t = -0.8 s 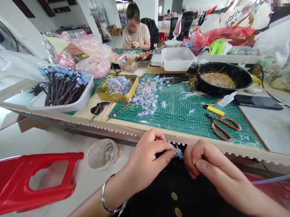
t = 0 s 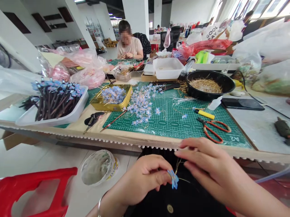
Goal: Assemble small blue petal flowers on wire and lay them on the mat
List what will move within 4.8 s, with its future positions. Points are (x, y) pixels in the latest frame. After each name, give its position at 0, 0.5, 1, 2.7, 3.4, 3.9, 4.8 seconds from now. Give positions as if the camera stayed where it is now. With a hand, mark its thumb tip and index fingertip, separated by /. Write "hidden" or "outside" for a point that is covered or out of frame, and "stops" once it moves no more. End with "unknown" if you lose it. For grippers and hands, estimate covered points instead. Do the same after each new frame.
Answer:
blue petal flower on gold wire: (174, 178) (171, 168) (162, 160) (163, 161) (166, 164) (166, 163) (172, 166)
left hand: (175, 174)/(174, 183) (174, 163)/(169, 162) (163, 157)/(160, 157) (163, 158)/(159, 155) (168, 163)/(164, 160) (167, 161)/(163, 157) (175, 170)/(166, 164)
right hand: (187, 160)/(176, 157) (184, 162)/(178, 171) (211, 150)/(203, 145) (192, 158)/(180, 151) (172, 162)/(166, 161) (182, 165)/(175, 168) (178, 169)/(189, 188)

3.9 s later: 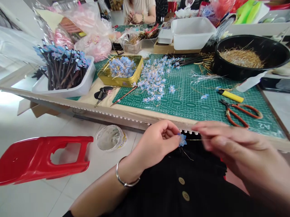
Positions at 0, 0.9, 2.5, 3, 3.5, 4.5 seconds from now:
blue petal flower on gold wire: (182, 140) (190, 144) hidden hidden (188, 141) (189, 162)
left hand: (184, 139)/(179, 135) (195, 149)/(183, 141) unknown
right hand: (207, 145)/(197, 147) (198, 148)/(209, 168) unknown

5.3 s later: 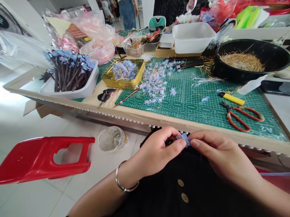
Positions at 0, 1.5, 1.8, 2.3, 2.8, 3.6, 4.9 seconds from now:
blue petal flower on gold wire: (184, 140) (187, 143) (191, 147) (190, 148) (189, 148) (190, 144) (185, 154)
left hand: (187, 142)/(184, 142) (187, 142)/(178, 146) (197, 153)/(186, 151) (188, 153)/(183, 155) (185, 151)/(181, 154) (190, 147)/(184, 149) (181, 158)/(174, 156)
right hand: (186, 141)/(184, 144) (214, 131)/(198, 132) (222, 140)/(205, 148) (196, 161)/(228, 175) (195, 157)/(228, 172) (200, 132)/(190, 130) (192, 143)/(192, 156)

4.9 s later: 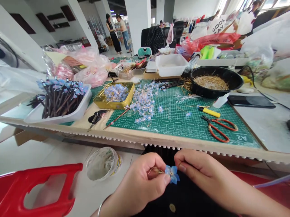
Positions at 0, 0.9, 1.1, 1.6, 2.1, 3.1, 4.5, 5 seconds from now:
blue petal flower on gold wire: (172, 174) (183, 164) (177, 166) (188, 184) (183, 179) (177, 147) hidden hidden
small blue petal piece: (188, 115) (188, 115) (188, 115) (188, 115) (188, 115) (187, 134) hidden (164, 88)
left hand: (169, 179)/(163, 178) (185, 182)/(174, 166) (179, 167)/(172, 161) (179, 179)/(173, 180) (166, 166)/(183, 154) (169, 143)/(175, 145) (116, 89)/(114, 88) (118, 80)/(121, 80)

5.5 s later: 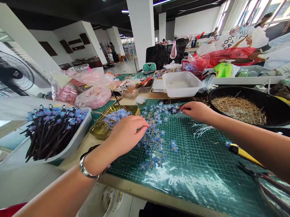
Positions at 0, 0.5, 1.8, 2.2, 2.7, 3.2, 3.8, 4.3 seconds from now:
blue petal flower on gold wire: hidden hidden hidden hidden hidden (157, 161) (180, 166) (194, 170)
small blue flower with pearl center: hidden (194, 115) (220, 155) (220, 157) stops
small blue flower with pearl center: hidden hidden hidden (195, 155) (181, 161) hidden hidden (181, 161)
left hand: (146, 126)/(149, 128) (151, 138)/(153, 142) (171, 148)/(174, 150) (175, 156)/(182, 155) (141, 166)/(147, 161) (146, 174)/(150, 169) (144, 172)/(150, 165) (157, 177)/(165, 168)
right hand: (181, 112)/(181, 111) (197, 113)/(194, 113) (222, 150)/(212, 146) (204, 167)/(193, 160) (193, 183)/(181, 174) (157, 161)/(161, 157) (182, 165)/(182, 166) (191, 171)/(195, 172)

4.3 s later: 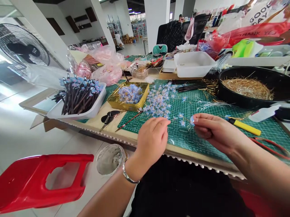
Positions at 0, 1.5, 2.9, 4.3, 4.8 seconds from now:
blue petal flower on gold wire: (193, 120) (228, 203) (220, 209) (214, 203) (217, 203)
left hand: (163, 125)/(170, 121) (231, 209)/(223, 198) (204, 195)/(222, 207) (208, 198)/(214, 197) (223, 208)/(216, 196)
right hand: (190, 119)/(194, 123) (230, 200)/(236, 216) (254, 156)/(258, 175) (254, 211)/(237, 193) (221, 198)/(223, 212)

